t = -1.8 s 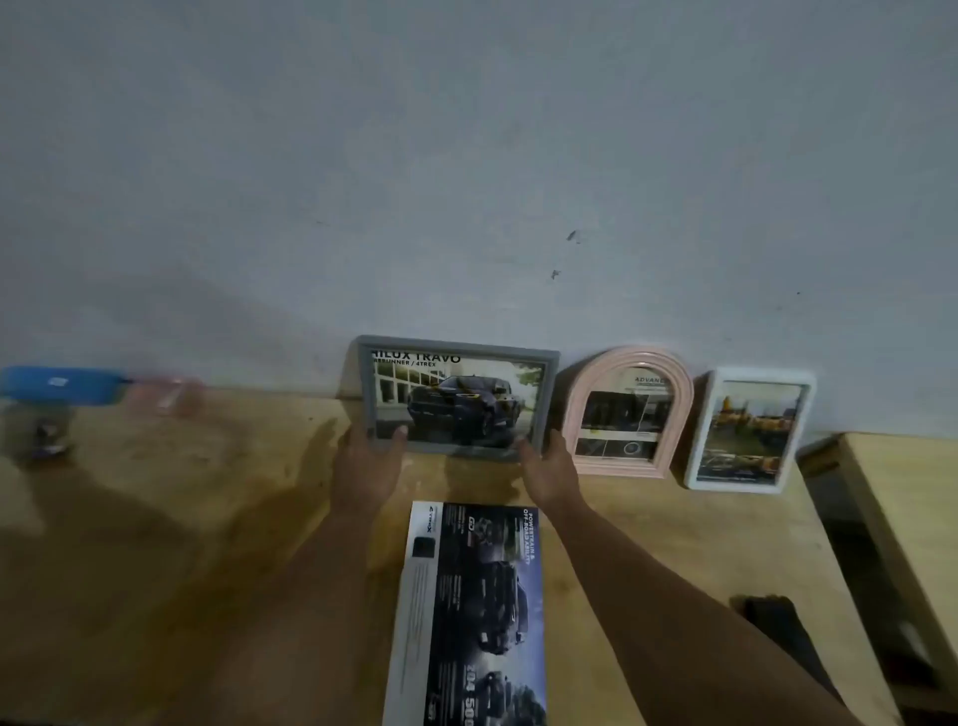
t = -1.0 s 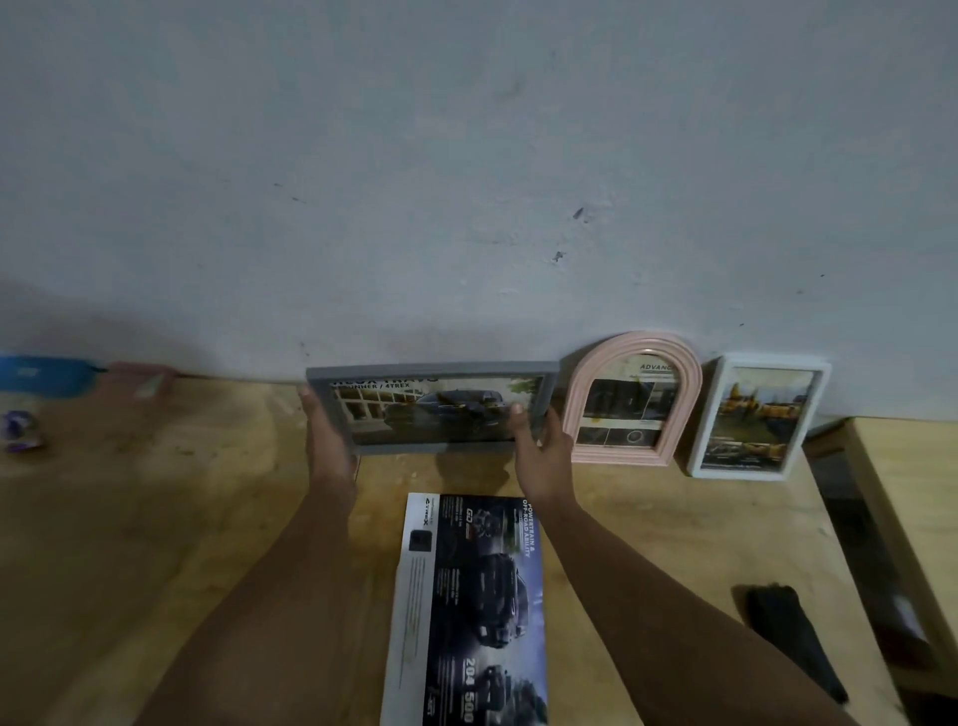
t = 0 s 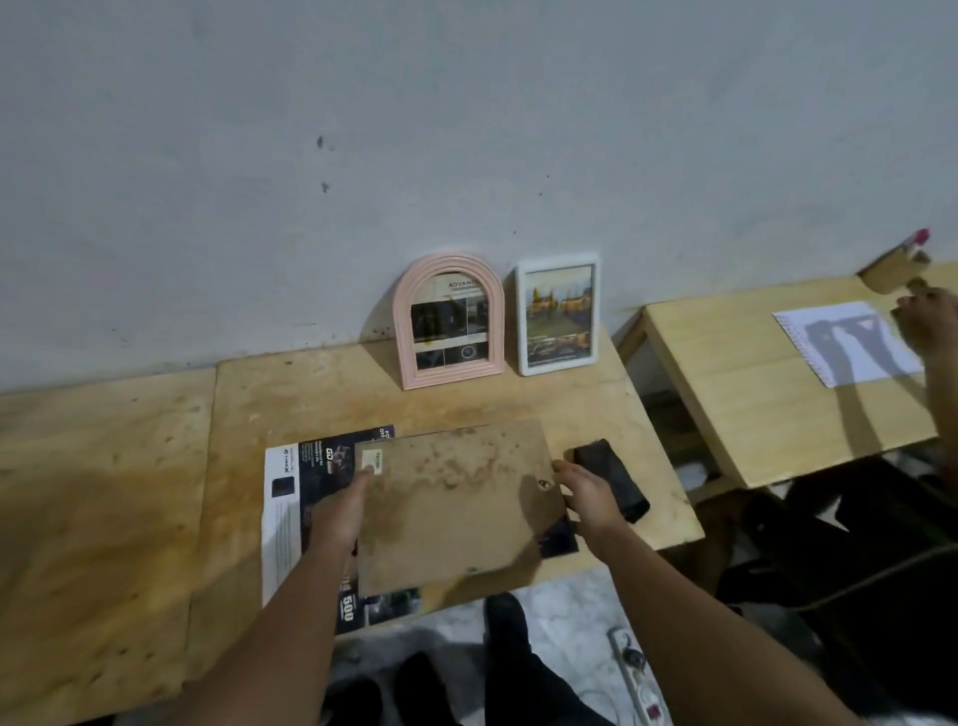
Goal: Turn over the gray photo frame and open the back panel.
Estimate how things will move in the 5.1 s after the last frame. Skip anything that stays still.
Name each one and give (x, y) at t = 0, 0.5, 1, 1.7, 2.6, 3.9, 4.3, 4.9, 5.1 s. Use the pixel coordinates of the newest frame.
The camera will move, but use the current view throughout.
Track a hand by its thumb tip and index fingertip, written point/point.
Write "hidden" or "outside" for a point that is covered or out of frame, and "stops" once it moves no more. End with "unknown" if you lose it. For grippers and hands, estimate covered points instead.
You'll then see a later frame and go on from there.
gray photo frame: (464, 512) (505, 498) (496, 489) (503, 486) stops
brown back panel: (460, 503) (506, 491) (498, 485) (498, 485) (497, 483) (499, 480) (512, 478) (515, 460) (474, 461)
left hand: (370, 459)/(373, 498) (436, 471)/(435, 494) (442, 468)/(430, 472) (452, 483)/(418, 478) (459, 483)/(417, 478) (461, 479)/(420, 470) (466, 476)/(422, 468) (443, 471)/(433, 464) (395, 489)/(391, 480)
right hand: (555, 475)/(549, 467) (573, 465)/(573, 455) (587, 500)/(563, 460) (590, 485)/(560, 454) (586, 478)/(588, 475) (581, 465)/(588, 469) (597, 465)/(597, 472) (612, 441)/(599, 421) (566, 439)/(555, 418)

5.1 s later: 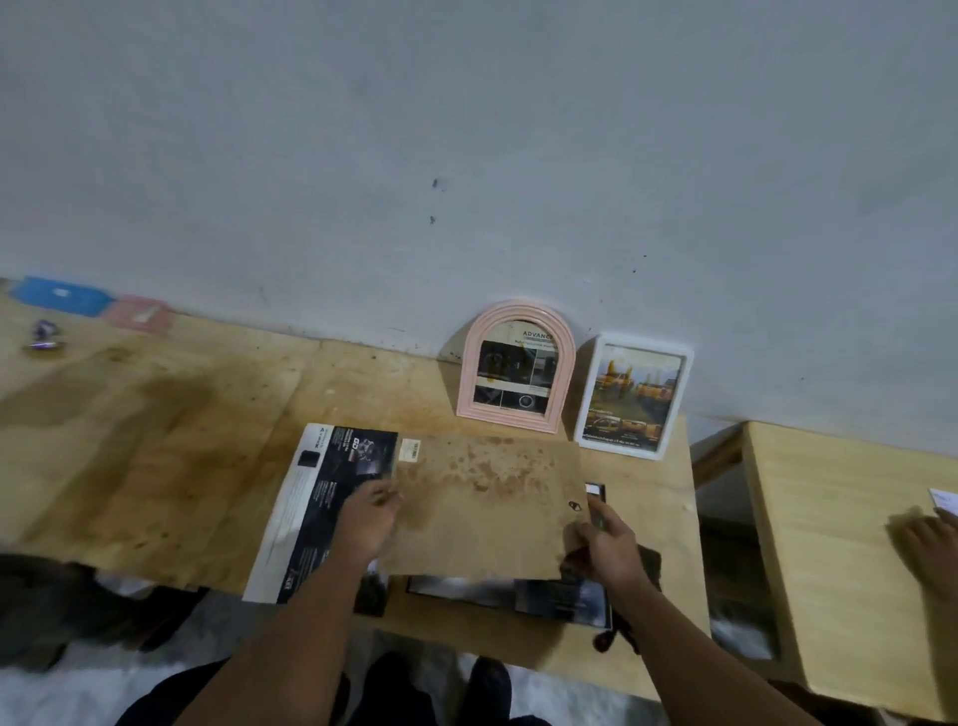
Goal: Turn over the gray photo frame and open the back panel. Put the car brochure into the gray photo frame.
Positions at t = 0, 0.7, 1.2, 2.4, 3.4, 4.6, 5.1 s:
brown back panel: (485, 506) (345, 406) (340, 392) stops
Hilux picture sheet with gray car-seat reverse: (516, 593) (516, 593) (516, 593) (512, 542) (429, 467) (213, 499) (214, 496)
left hand: (398, 499)/(400, 489) (268, 384)/(264, 390) (295, 391)/(291, 390) (469, 513)/(452, 490) (352, 474)/(354, 479) (228, 528)/(224, 494) (252, 519)/(240, 477)
right hand: (580, 524)/(578, 498) (401, 413)/(405, 403) (421, 437)/(427, 431) (547, 567)/(608, 521) (525, 498)/(518, 492) (346, 489)/(389, 434) (368, 486)/(394, 445)

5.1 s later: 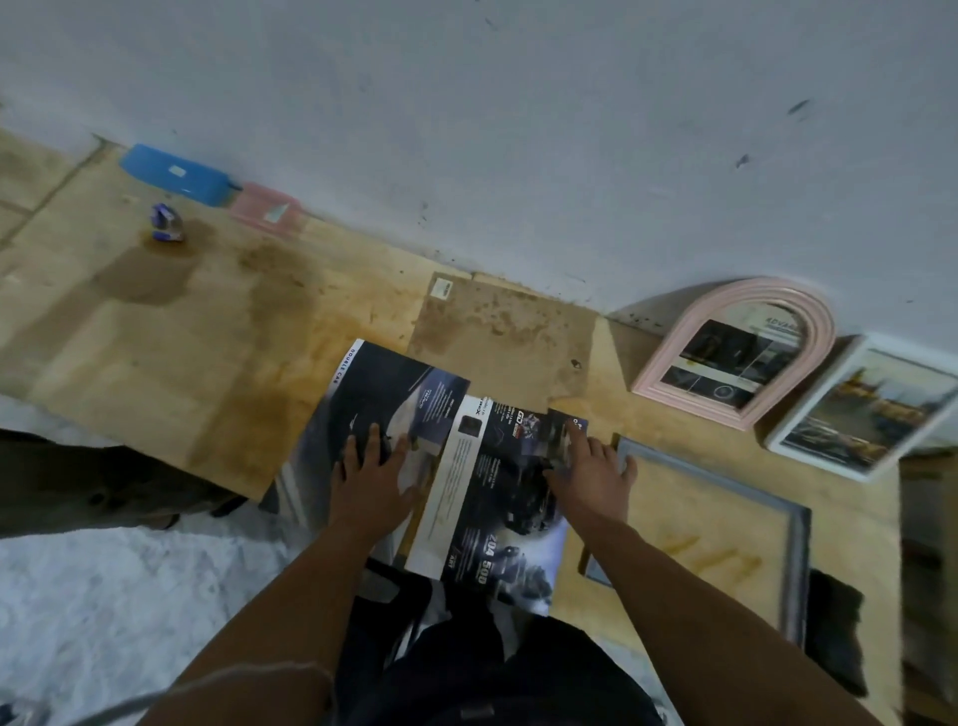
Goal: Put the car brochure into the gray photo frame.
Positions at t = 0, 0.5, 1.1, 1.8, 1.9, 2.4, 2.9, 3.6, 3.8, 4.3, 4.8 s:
car brochure with white strip and car-interior reverse: (497, 501) (497, 501) (558, 500) (728, 540) (723, 545) (703, 543) (707, 549) (699, 545) stops
left hand: (421, 482)/(403, 431) (428, 480)/(406, 432) (432, 459)/(412, 427) (671, 528)/(676, 516) (669, 532)/(668, 517) (646, 552)/(615, 495) (643, 555)/(621, 504) (640, 552)/(627, 506) (641, 552)/(630, 509) (642, 548)/(627, 507) (648, 545)/(633, 508)
right hand: (547, 468)/(574, 424) (538, 472)/(572, 421) (618, 477)/(631, 448) (818, 578)/(800, 574) (816, 598)/(810, 603) (790, 617)/(803, 604) (796, 626)/(820, 585) (753, 594)/(755, 545) (755, 590)/(755, 542) (753, 597)/(751, 545) (759, 577)/(757, 535)

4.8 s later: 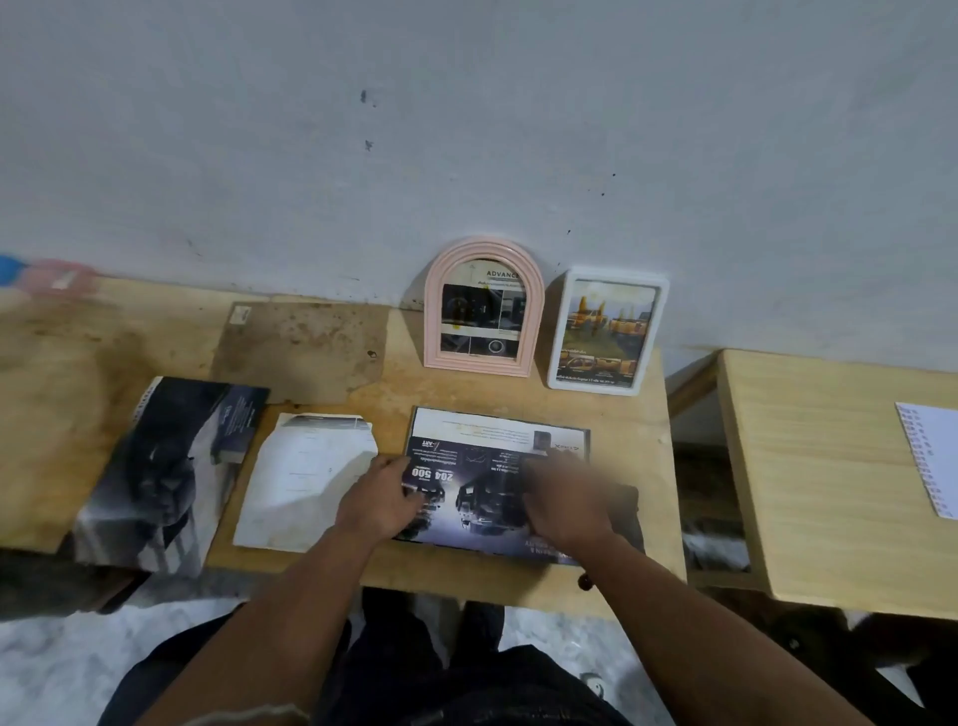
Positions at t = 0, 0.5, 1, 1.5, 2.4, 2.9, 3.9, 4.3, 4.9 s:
brown back panel: (301, 350) (301, 350) (300, 349) (281, 325) (392, 359) (507, 471) (493, 481) stops
left hand: (423, 491)/(416, 464) (298, 427)/(289, 407) (258, 411)/(252, 402) (243, 426)/(234, 397) (268, 424)/(278, 425) (412, 483)/(413, 487) (422, 514)/(414, 493) (426, 491)/(421, 457) (477, 467)/(457, 421)
right hand: (526, 494)/(529, 459) (407, 410)/(416, 396) (355, 349)/(383, 345) (346, 319)/(349, 317) (469, 372)/(469, 352) (603, 495)/(606, 469) (560, 504)/(598, 472) (536, 487)/(539, 423) (506, 498)/(518, 431)

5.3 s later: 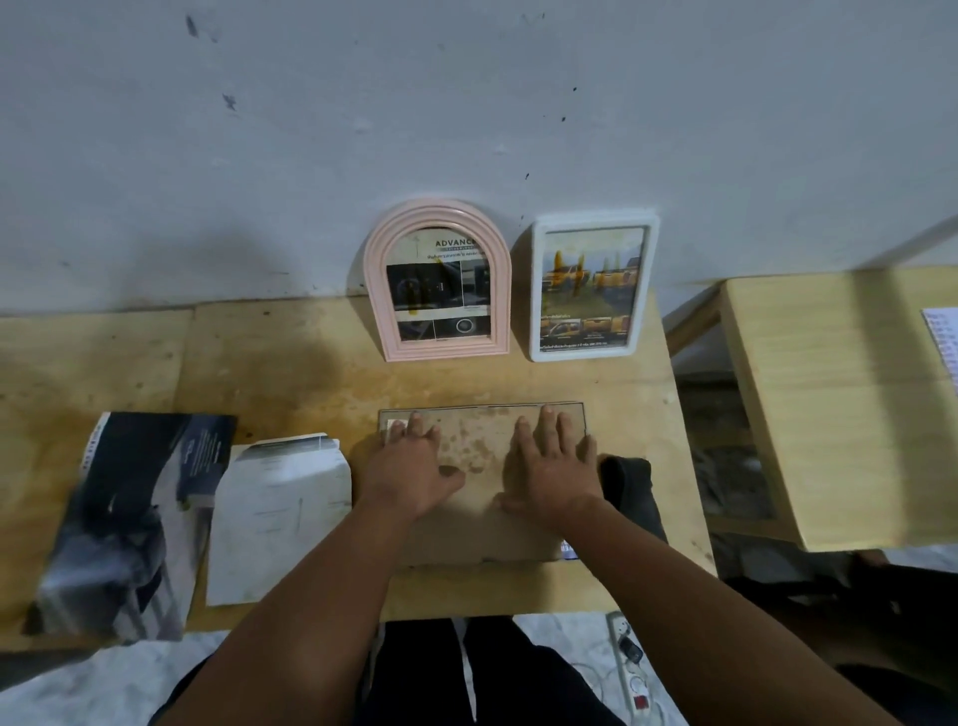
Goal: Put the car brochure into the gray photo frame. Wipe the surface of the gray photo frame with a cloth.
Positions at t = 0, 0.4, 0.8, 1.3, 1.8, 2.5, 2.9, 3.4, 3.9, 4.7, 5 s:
gray photo frame: (484, 485) (484, 485) (484, 485) (484, 485) (484, 485) (478, 476) (473, 433) (457, 453) (449, 476) (480, 466) (479, 465)
brown back panel: (484, 485) (484, 485) (484, 485) (484, 485) (484, 485) (477, 481) (472, 450) hidden hidden hidden hidden
car brochure with white strip and car-interior reverse: (569, 551) (569, 551) (569, 551) (569, 551) (569, 551) (575, 543) (522, 506) (456, 460) (449, 482) (480, 470) (472, 469)
black cloth: (632, 494) (632, 494) (632, 494) (632, 494) (632, 494) (632, 494) (632, 494) (632, 494) (615, 504) (584, 486) (489, 465)
left hand: (461, 470)/(432, 422) (483, 488)/(476, 427) (482, 467)/(480, 430) (424, 541)/(414, 478) (421, 533)/(415, 472) (401, 515)/(383, 486) (315, 442)/(344, 454) (347, 460)/(349, 450) (355, 487)/(359, 485) (408, 509)/(375, 468) (404, 534)/(365, 474)
right hand: (497, 496)/(525, 415) (499, 491)/(513, 418) (505, 496)/(500, 425) (526, 545)/(537, 459) (542, 504)/(548, 440) (576, 487)/(586, 454) (615, 448)/(594, 445) (582, 438)/(580, 452) (615, 526)/(654, 510) (591, 512)/(581, 488) (488, 456)/(486, 471)

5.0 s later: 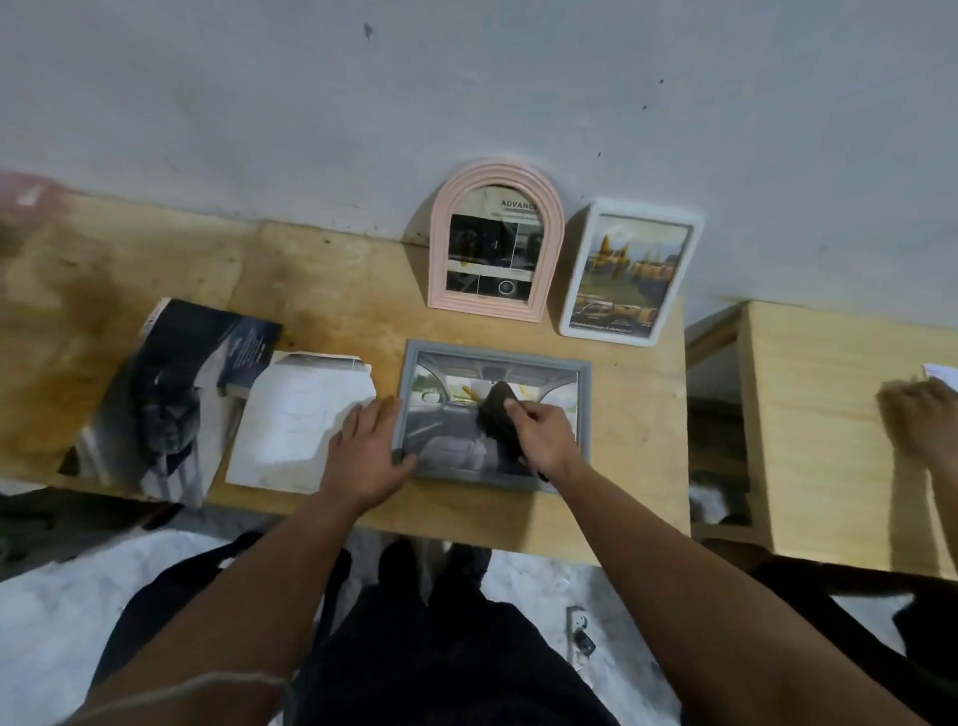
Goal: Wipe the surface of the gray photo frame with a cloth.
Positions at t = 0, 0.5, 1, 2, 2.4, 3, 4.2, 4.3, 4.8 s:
black cloth: (501, 418) (453, 375) (448, 375) (446, 433) (459, 393) (467, 395) (488, 389) (479, 416) (496, 393)
left hand: (419, 453)/(394, 396) (426, 474)/(399, 397) stops
right hand: (510, 399)/(502, 416) (456, 379)/(459, 368) (456, 375)/(459, 369) (454, 440)/(448, 432) (468, 395)/(467, 387) (477, 403)/(475, 395) (501, 392)/(498, 386) (495, 419)/(492, 413) (509, 394)/(507, 387)

